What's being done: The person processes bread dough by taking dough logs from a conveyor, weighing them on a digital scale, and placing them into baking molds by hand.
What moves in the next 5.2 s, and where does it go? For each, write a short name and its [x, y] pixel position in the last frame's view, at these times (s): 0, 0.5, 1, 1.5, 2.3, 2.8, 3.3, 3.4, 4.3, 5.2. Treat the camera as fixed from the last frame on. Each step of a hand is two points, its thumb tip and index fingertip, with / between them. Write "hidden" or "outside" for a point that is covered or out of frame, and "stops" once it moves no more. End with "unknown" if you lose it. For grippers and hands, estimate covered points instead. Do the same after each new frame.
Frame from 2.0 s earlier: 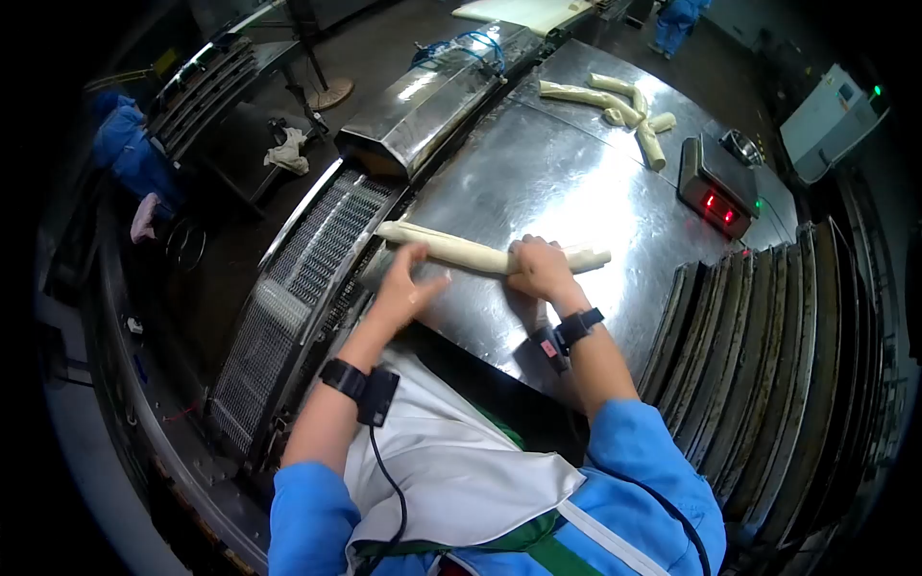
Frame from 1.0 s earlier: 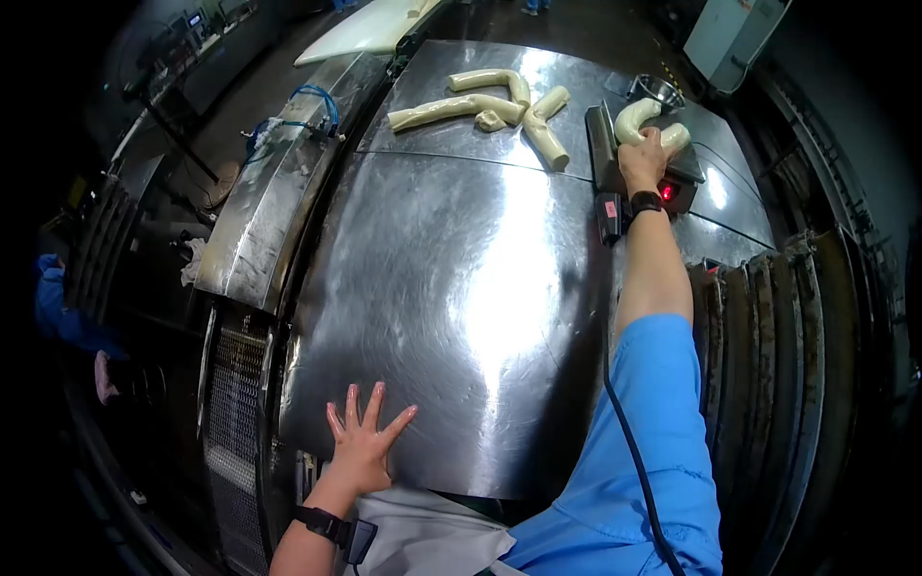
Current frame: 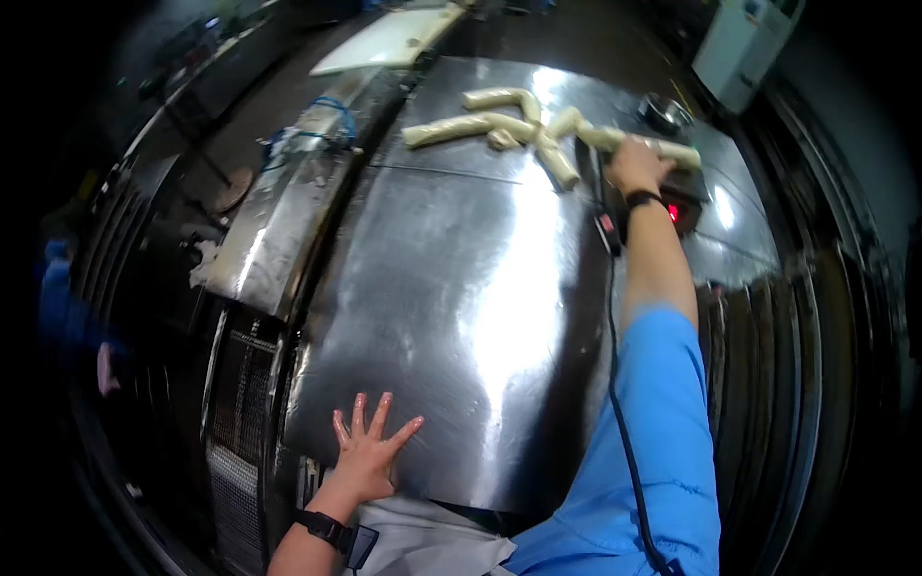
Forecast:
long pale dough log: [637, 145] [520, 253] [295, 511] [259, 565] [311, 574] [360, 566] [303, 500] [295, 493] [368, 429] [384, 389]
left hand: [386, 470]/[418, 421] [386, 483]/[416, 430] [247, 450]/[265, 442] [284, 516]/[262, 497] [291, 485]/[289, 482] [341, 500]/[337, 498] [185, 430]/[218, 436] [151, 435]/[179, 431] [273, 429]/[266, 410] outside
right hand: [622, 161]/[630, 146] [506, 264]/[520, 241] [364, 515]/[344, 502] [255, 549]/[222, 518] [240, 476]/[268, 494] [350, 252]/[356, 247] [374, 515]/[359, 484] [398, 486]/[392, 464] [495, 410]/[496, 386] [324, 442]/[307, 413]

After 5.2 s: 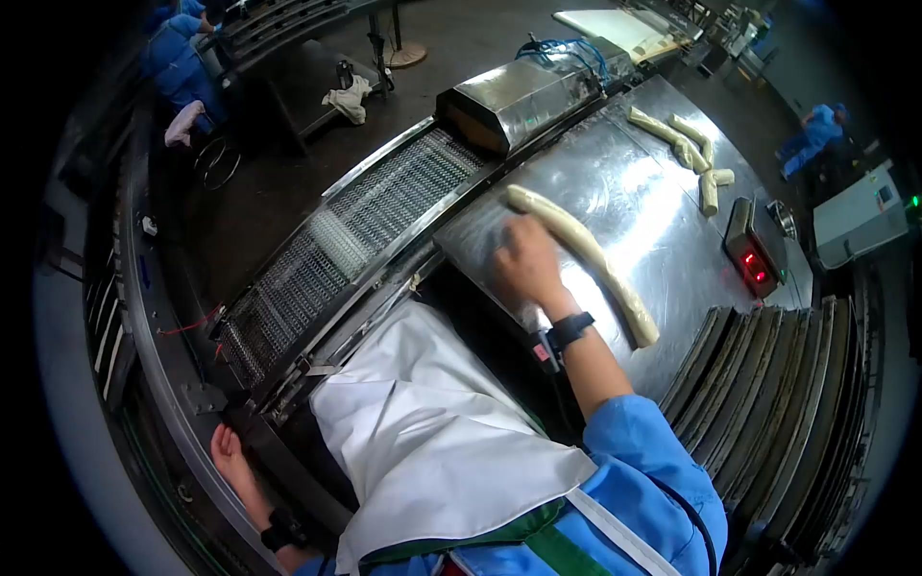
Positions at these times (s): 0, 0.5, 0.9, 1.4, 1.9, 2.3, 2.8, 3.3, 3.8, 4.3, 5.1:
long pale dough log: hidden hidden hidden [406, 155] [406, 155] [412, 153] [395, 165] [442, 324] [529, 249] [569, 233] [545, 241]
pale dough log: hidden hidden hidden hidden hidden hidden hidden hidden [437, 141] [437, 141] [400, 151]
left hand: [230, 433]/[218, 424] [218, 481]/[184, 476] [245, 496]/[229, 479] [240, 487]/[223, 469] [236, 483]/[220, 467] [233, 479]/[218, 466] [232, 431]/[220, 416] [367, 226]/[372, 240] [414, 140]/[431, 156] [324, 310]/[330, 302] [392, 205]/[378, 184]
right hand: [504, 252]/[512, 221] [477, 275]/[460, 228] [474, 279]/[456, 226] [465, 273]/[452, 222] [424, 205]/[419, 179] [391, 198]/[389, 194] [406, 204]/[415, 179] [506, 372]/[518, 331] [621, 309]/[637, 296] [582, 274]/[610, 251] [564, 317]/[606, 277]

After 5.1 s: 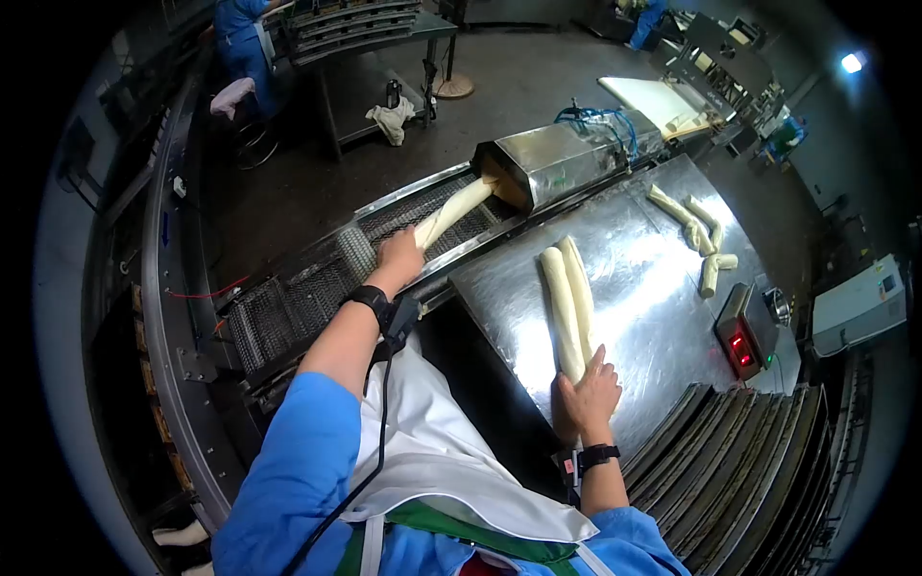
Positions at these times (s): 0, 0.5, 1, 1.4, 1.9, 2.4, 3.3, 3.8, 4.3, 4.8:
long pale dough log: [582, 300] [582, 300] [582, 300] [582, 300] [255, 306] [136, 450] [140, 425] stops
long pale dough log: [565, 317] [565, 317] [565, 317] [565, 317] [263, 353] [146, 480] [150, 467] stops
pale dough log: [449, 213] [364, 297] [134, 543] outside [169, 555] [145, 521] [151, 495] [136, 501] [152, 496] [160, 506]
pale dough log: hidden hidden [461, 217] [461, 217] [461, 217] [461, 217] [364, 266] [99, 345] [126, 386] [126, 386]
pale dough log: hidden hidden hidden hidden hidden hidden [201, 332] [201, 332] [201, 332] [297, 267]
left hand: [422, 250]/[411, 227] [367, 303]/[381, 309] [170, 540]/[165, 531] [208, 559]/[213, 567] [194, 513]/[203, 536] [173, 468]/[180, 497] [177, 452]/[178, 475] [174, 455]/[166, 488] [181, 456]/[175, 487] [183, 474]/[180, 497]
right hand: [563, 378]/[607, 347] [556, 364]/[576, 323] [552, 361]/[587, 359] [536, 359]/[571, 356] [284, 328]/[306, 324] [221, 366]/[204, 337] [324, 292]/[319, 272] [100, 322]/[96, 290] [364, 277]/[355, 250] [408, 270]/[403, 259]

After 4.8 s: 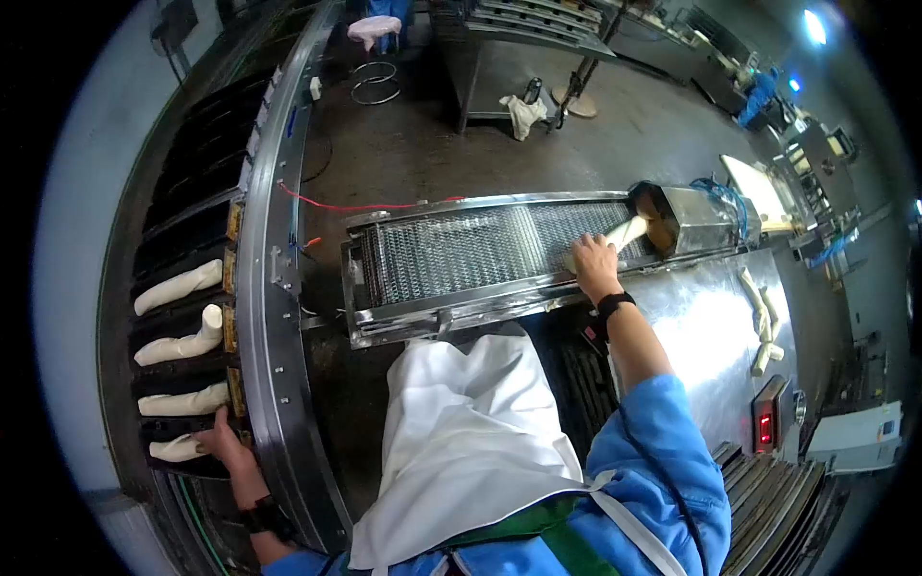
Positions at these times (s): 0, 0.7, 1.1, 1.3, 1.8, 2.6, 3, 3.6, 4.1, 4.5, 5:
long pale dough log: [184, 344] [184, 344] [194, 463] [191, 480] [205, 525] [205, 525] hidden hidden hidden hidden hidden
pale dough log: [184, 448] [200, 568] [200, 568] [200, 568] [200, 568] hidden hidden hidden hidden hidden hidden
pale dough log: [612, 240] [138, 328] [152, 395] [152, 395] [192, 424] [205, 507] [230, 546] hidden hidden hidden hidden
pale dough log: hidden hidden hidden [616, 246] [616, 246] [616, 246] [625, 231] [662, 337] [692, 353] [703, 343] [703, 343]
pale dough log: hidden hidden hidden hidden hidden hidden hidden [701, 256] [701, 256] [701, 256] [675, 238]
left hand: [219, 406]/[199, 429] [211, 446]/[180, 440] [216, 445]/[188, 431] [206, 458]/[174, 433] [183, 401]/[165, 406] [241, 495]/[211, 487] [241, 418]/[232, 387] [283, 342]/[279, 313] [277, 339]/[274, 315] stops
right hand: [579, 264]/[576, 253] [251, 238]/[224, 166] [461, 334]/[433, 305] [497, 337]/[476, 311] [500, 357]/[487, 342] [519, 274]/[523, 250] [554, 251]/[552, 239] [663, 393]/[671, 387] [647, 348]/[671, 336] [629, 317]/[653, 307] [572, 252]/[572, 235]

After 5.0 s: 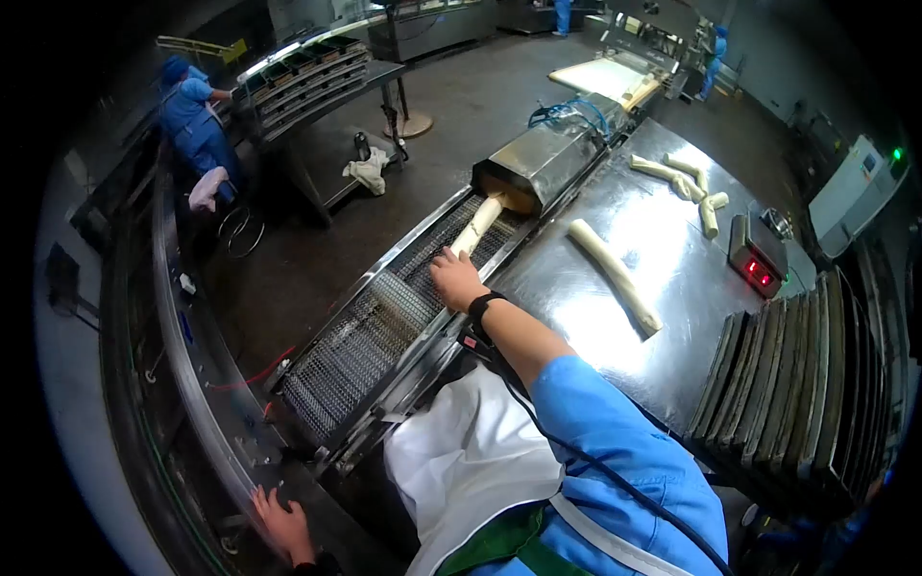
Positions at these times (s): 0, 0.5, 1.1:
pale dough log: [477, 228] [452, 245] [600, 292]
right hand: [446, 284]/[436, 269] [435, 289]/[432, 285] [622, 327]/[630, 308]

